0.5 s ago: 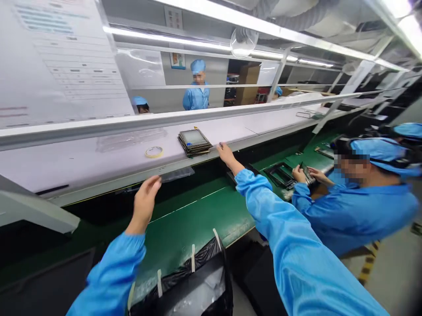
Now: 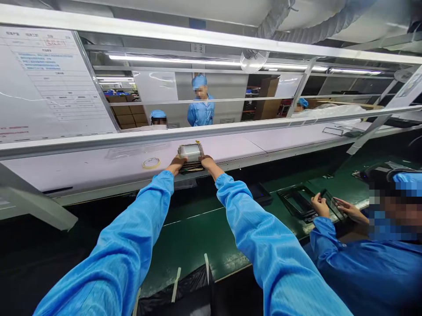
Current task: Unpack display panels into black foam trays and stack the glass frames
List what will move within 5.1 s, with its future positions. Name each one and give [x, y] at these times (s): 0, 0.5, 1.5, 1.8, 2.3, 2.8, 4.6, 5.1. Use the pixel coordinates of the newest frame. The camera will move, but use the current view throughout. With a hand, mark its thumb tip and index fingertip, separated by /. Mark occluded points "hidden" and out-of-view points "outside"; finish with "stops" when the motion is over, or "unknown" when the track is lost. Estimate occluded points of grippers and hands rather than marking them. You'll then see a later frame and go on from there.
stack of glass panels: [190, 170] [190, 188] outside outside outside [213, 310] [269, 180] [274, 179]

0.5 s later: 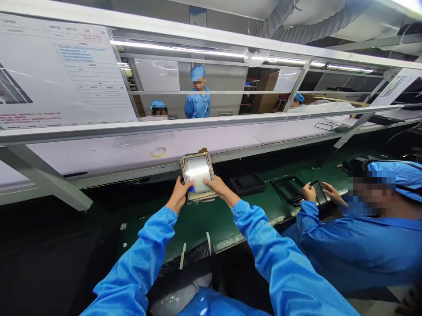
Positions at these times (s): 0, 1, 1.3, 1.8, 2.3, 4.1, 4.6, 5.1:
stack of glass panels: [198, 174] outside outside outside [220, 265] [265, 170] [270, 168] [270, 168]
left hand: [196, 179]/[188, 173] [152, 296]/[184, 302] [153, 312]/[177, 301] [166, 309]/[173, 295] [214, 249]/[215, 251] [226, 214]/[227, 203] [226, 213]/[224, 205] [226, 262]/[226, 254]
right hand: [201, 179]/[203, 177] [142, 306]/[145, 277] [138, 313]/[156, 255] outside/[196, 293] [228, 276]/[225, 253] [261, 172]/[262, 173] [254, 206]/[251, 202] [221, 315]/[218, 306]

